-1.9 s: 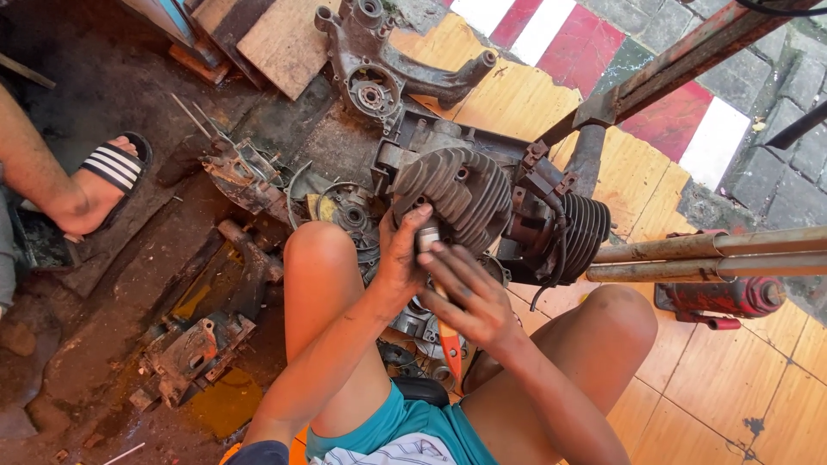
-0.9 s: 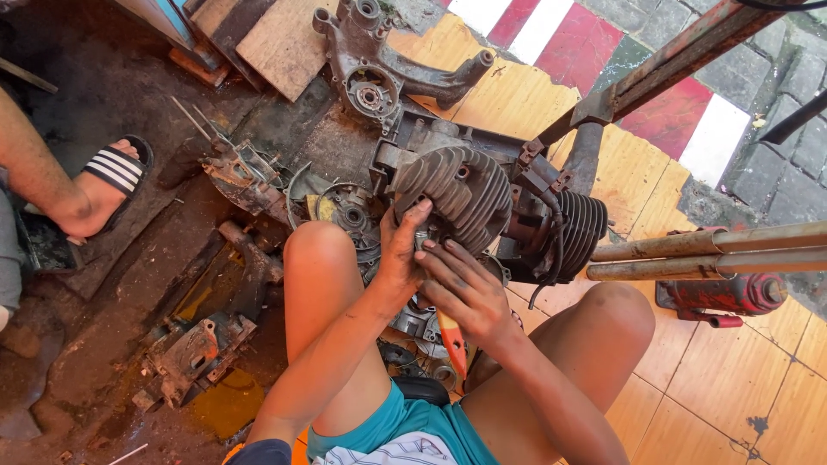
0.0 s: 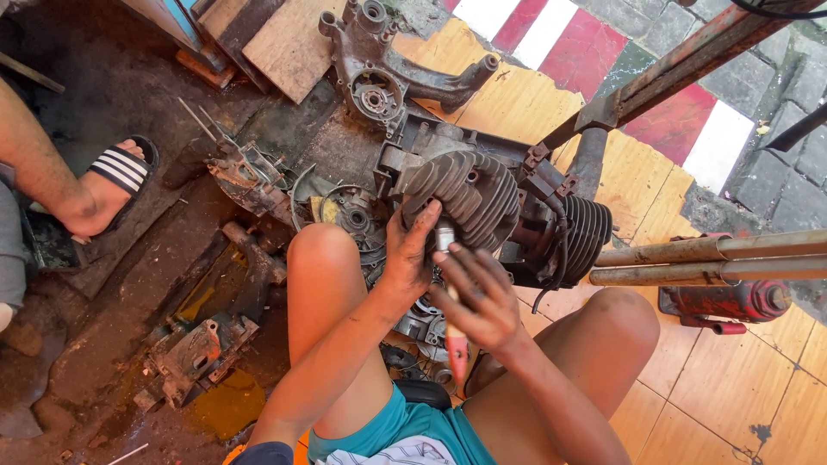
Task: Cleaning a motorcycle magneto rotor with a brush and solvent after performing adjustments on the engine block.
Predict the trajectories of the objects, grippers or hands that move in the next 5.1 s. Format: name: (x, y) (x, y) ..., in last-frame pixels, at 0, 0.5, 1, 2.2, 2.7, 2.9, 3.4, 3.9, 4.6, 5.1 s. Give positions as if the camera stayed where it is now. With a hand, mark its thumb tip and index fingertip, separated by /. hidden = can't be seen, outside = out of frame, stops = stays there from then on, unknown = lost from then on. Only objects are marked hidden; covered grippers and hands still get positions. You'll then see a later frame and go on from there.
round finned metal cylinder head: (460, 203) (459, 203) (457, 205) (421, 185) (415, 183) (413, 181) (413, 180) (447, 209) (482, 223) (469, 242)
paintbrush with orange-tipped handle: (451, 300) (469, 296) (496, 315) (520, 306) (496, 303) (520, 279) (500, 295) (512, 260) (558, 259) (545, 283)
left hand: (442, 204)/(440, 199) (437, 202)/(439, 193) (435, 207)/(433, 186) (364, 172)/(404, 167) (363, 163)/(398, 170) (358, 167)/(393, 166) (361, 165)/(396, 164) (450, 247)/(415, 203) (503, 315)/(509, 223) (409, 242)/(416, 235)
right hand: (431, 296)/(430, 293) (440, 300)/(443, 286) (465, 322)/(467, 302) (498, 315)/(496, 296) (472, 308)/(467, 295) (500, 295)/(495, 278) (476, 305)/(473, 288) (504, 273)/(512, 210) (524, 246)/(524, 221) (511, 266)/(514, 230)

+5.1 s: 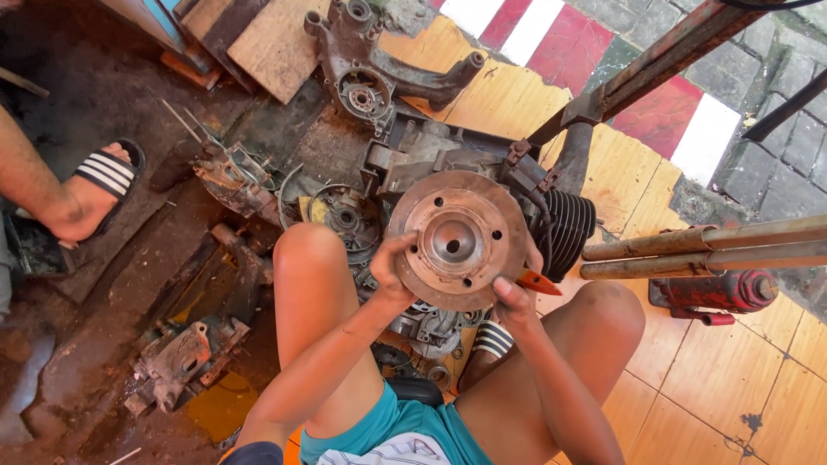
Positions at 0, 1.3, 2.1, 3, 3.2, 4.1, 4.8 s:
round finned metal cylinder head: (455, 240) (453, 221) (456, 227) (453, 227) (445, 218) (409, 194) (408, 194)
paintbrush with orange-tipped handle: (530, 279) (492, 279) (500, 285) (500, 281) (517, 282) (511, 268) (499, 286)
left hand: (397, 242)/(404, 235) (414, 198)/(435, 179) (428, 214)/(433, 169) (421, 206)/(432, 169) (407, 201)/(418, 170) (359, 191)/(378, 176) (360, 192)/(379, 172)
right hand: (495, 263)/(498, 227) (461, 274)/(461, 261) (476, 289)/(461, 269) (474, 284)/(463, 271) (490, 282)/(476, 272) (483, 267)/(480, 251) (461, 282)/(456, 269)

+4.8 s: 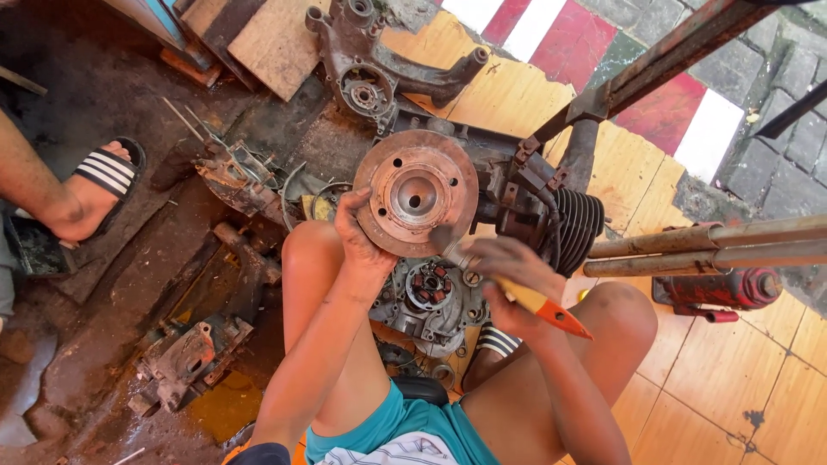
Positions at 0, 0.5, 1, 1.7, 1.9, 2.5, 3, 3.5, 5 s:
round finned metal cylinder head: (415, 194) (414, 194) (414, 193) (436, 220) (450, 225) (447, 223) (449, 222) (449, 220) (440, 212)
paintbrush with orange-tipped handle: (510, 287) (528, 262) (512, 284) (522, 263) (504, 282) (514, 272) (495, 293) (512, 272) (505, 269)
left hand: (367, 191)/(385, 171) (366, 192)/(383, 172) (368, 193)/(385, 173) (405, 207)/(416, 165) (430, 213)/(443, 177) (411, 217)/(418, 161) (416, 217)/(421, 168) (418, 222)/(423, 181) (397, 207)/(408, 197)
right hand: (472, 283)/(466, 270) (503, 253)/(496, 245) (477, 270)/(474, 265) (498, 263)/(497, 241) (469, 280)/(469, 262) (481, 265)/(482, 254) (463, 284)/(454, 276) (479, 261)/(478, 254) (473, 253)/(474, 250)

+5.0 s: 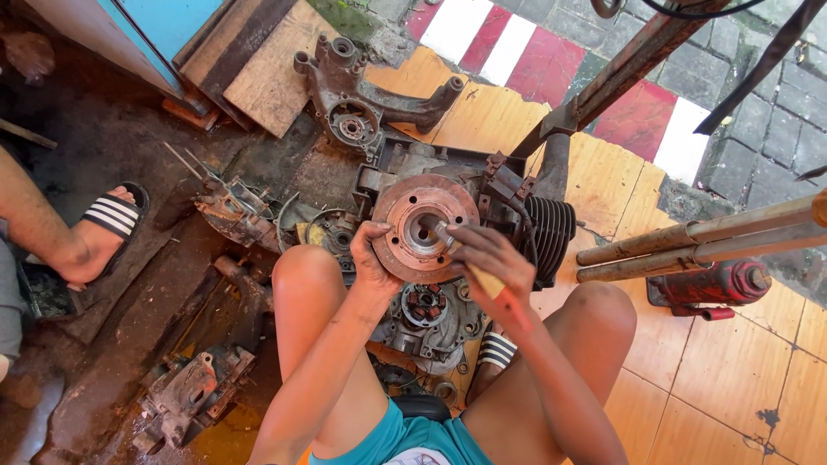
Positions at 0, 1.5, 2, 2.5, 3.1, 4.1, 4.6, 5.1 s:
paintbrush with orange-tipped handle: (479, 274) (477, 261) (479, 266) (474, 272) (468, 273) (485, 259) (468, 268) (461, 270)
right hand: (449, 261)/(450, 258) (445, 254)/(449, 248) (446, 257)/(448, 254) (440, 261)/(437, 258) (430, 265)/(431, 264) (452, 250)/(453, 246) (434, 266)/(437, 263) (427, 263)/(430, 263)

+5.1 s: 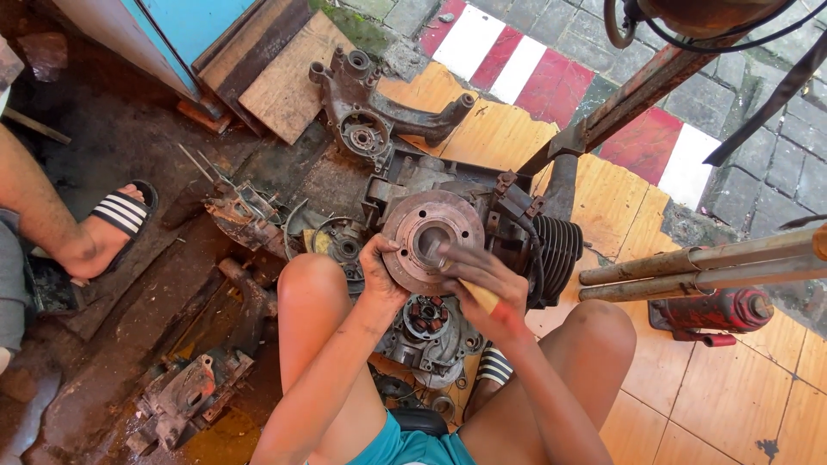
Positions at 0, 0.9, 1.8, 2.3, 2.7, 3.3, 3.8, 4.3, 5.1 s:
round finned metal cylinder head: (433, 242) (434, 241) (433, 240) (429, 243) (439, 251) (443, 252) (425, 241) (405, 226) (400, 222)
paintbrush with orange-tipped handle: (472, 285) (479, 289) (478, 292) (499, 290) (477, 306) (482, 314) (504, 291) (504, 292) (493, 300)
left hand: (399, 237)/(411, 224) (398, 239)/(409, 227) (394, 240)/(409, 221) (388, 246)/(399, 228) (392, 258)/(399, 247) (415, 250)/(421, 238) (383, 242)/(393, 228) (355, 239)/(371, 215) (354, 238)/(370, 207)
right hand: (438, 276)/(441, 276) (442, 278)/(442, 275) (441, 278)/(443, 277) (465, 279)/(466, 268) (447, 296)/(448, 289) (441, 306)/(439, 302) (476, 283)/(471, 277) (475, 280)/(473, 275) (460, 299)/(458, 291)

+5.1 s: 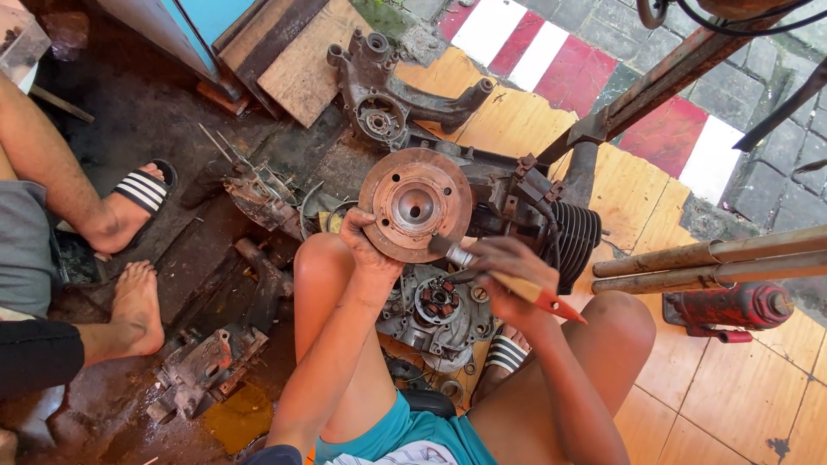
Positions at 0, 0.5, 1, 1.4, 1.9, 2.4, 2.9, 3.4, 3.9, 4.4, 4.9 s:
paintbrush with orange-tipped handle: (508, 280) (500, 289) (511, 271) (498, 287) (517, 263) (509, 276) (508, 279) (521, 265) (511, 275) (512, 275) (526, 257)
right hand: (475, 279)/(473, 271) (467, 284)/(461, 276) (482, 265)/(477, 257) (461, 279)/(457, 273) (496, 254)/(485, 246) (480, 273)/(472, 267) (474, 274)/(467, 268) (498, 254)/(490, 248) (478, 273)/(472, 267) (481, 268)/(476, 268) (503, 246)/(489, 241)

